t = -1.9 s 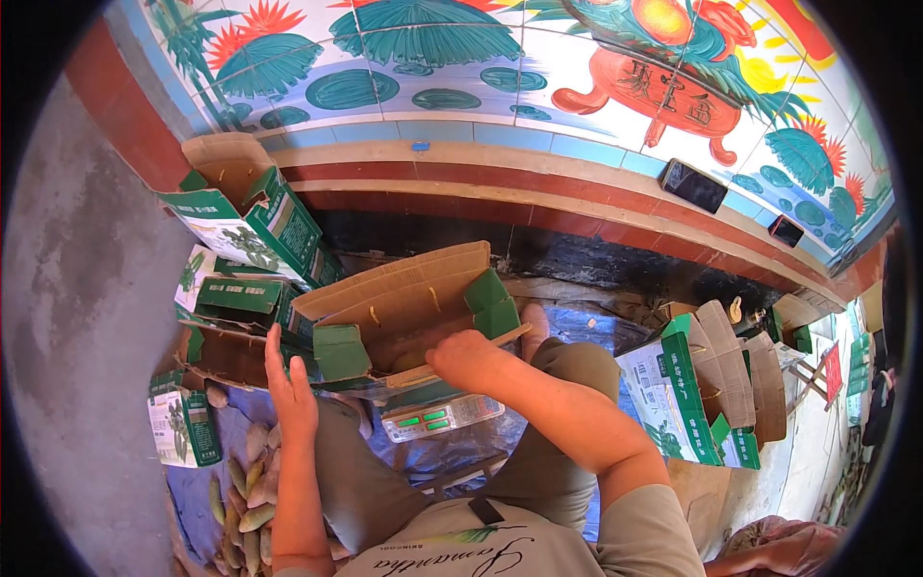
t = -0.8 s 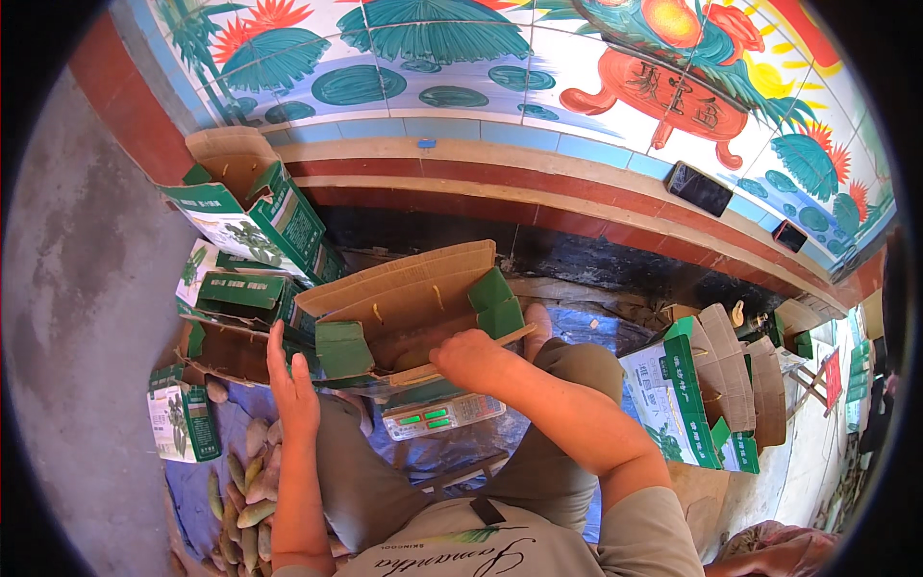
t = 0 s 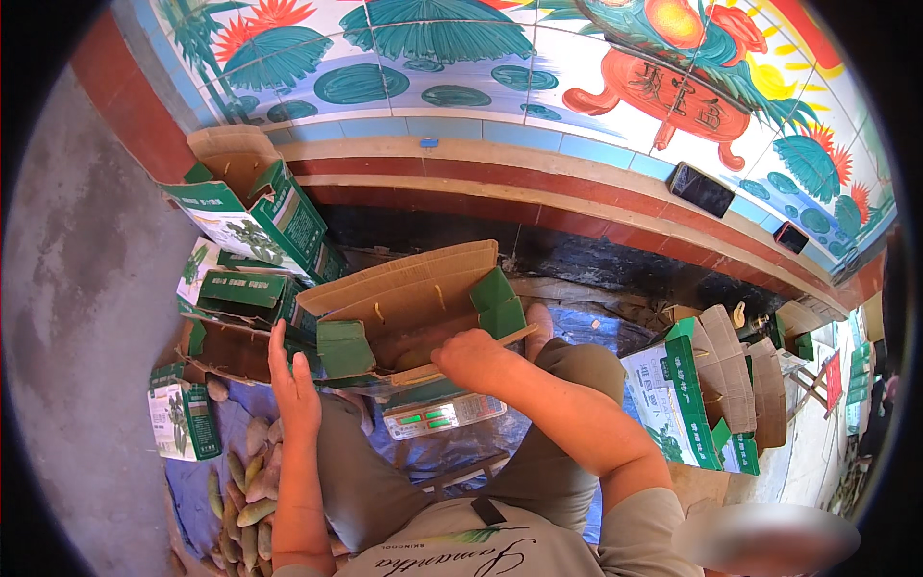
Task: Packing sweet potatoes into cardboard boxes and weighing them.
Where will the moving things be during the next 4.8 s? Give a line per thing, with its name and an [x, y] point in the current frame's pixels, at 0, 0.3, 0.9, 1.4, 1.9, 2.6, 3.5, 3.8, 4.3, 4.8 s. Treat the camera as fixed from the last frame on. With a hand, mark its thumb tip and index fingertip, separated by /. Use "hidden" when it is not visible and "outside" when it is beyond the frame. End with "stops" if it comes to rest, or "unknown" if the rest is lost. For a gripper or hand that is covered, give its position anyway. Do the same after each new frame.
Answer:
right hand: [454, 368]/[453, 367] [455, 367]/[454, 366] [455, 367]/[453, 366] [455, 367]/[454, 365] [455, 366]/[453, 365] [454, 365]/[454, 365] [454, 364]/[459, 360] [458, 363]/[459, 357] [461, 356]/[459, 348] [459, 353]/[459, 345]

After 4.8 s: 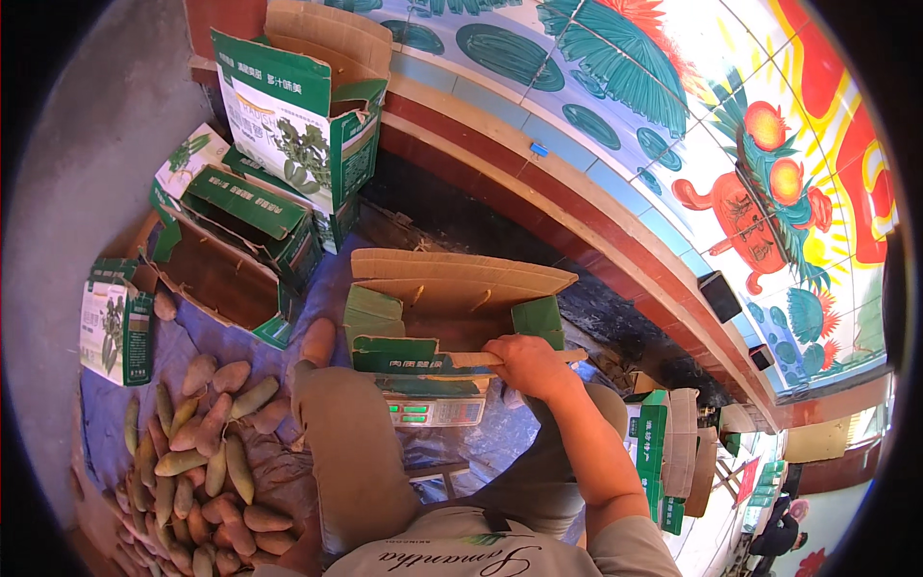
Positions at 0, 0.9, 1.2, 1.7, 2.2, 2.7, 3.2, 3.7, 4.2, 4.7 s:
large tan sweet potato: hidden hidden hidden [220, 404] [380, 307] [460, 337] [472, 342] [452, 340] stops
left hand: [331, 495]/[323, 489] [304, 479]/[295, 473] [283, 465]/[274, 459] [228, 414]/[186, 394] [353, 326]/[307, 258] [458, 343]/[436, 286] [466, 322]/[443, 306] [301, 304]/[302, 296] [276, 465]/[273, 463] [292, 458]/[276, 447]
right hand: [494, 365]/[496, 357] [487, 367]/[488, 358] [482, 369]/[482, 362] [478, 378]/[473, 376] [479, 402]/[472, 393] [487, 420]/[478, 403] [486, 411]/[478, 398] [483, 397]/[480, 391] [490, 400]/[487, 376] [567, 327]/[565, 318]

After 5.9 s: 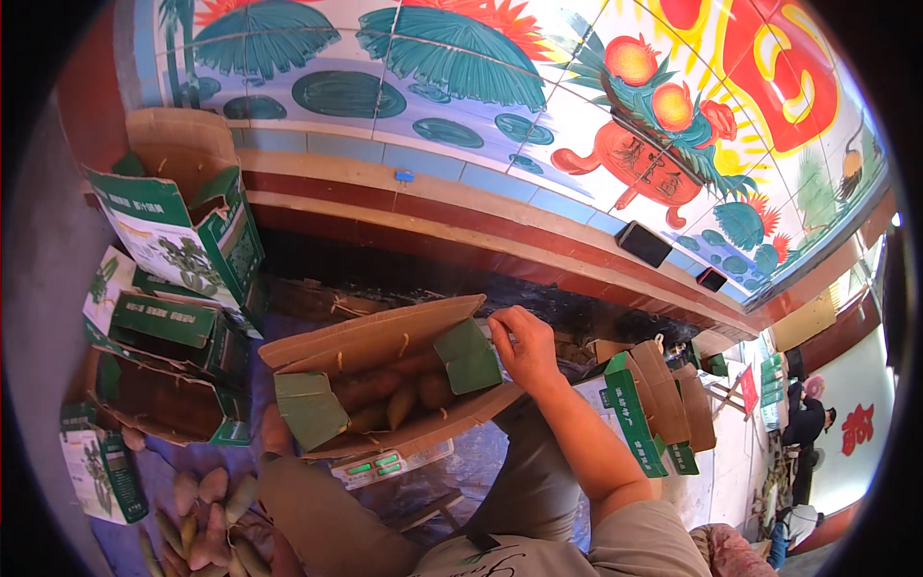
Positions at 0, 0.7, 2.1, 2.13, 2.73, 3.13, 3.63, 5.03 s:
open green cardboard box with sweet potatoes: [387, 381] [384, 380] [369, 373] [369, 373] [366, 368] [368, 367] [376, 369] [385, 379]
left hand: [251, 493]/[237, 490] [223, 490]/[214, 483] [198, 434]/[186, 418] [197, 445]/[187, 432] [260, 480]/[256, 477] [285, 461]/[280, 458] [299, 451]/[293, 447] [301, 542]/[301, 544]
right hand: [497, 323]/[500, 321] [475, 347]/[480, 344] [444, 393]/[450, 384] [442, 393]/[449, 385] [427, 397]/[437, 388] [429, 397]/[438, 388] [435, 390]/[443, 383] [481, 368]/[483, 362]

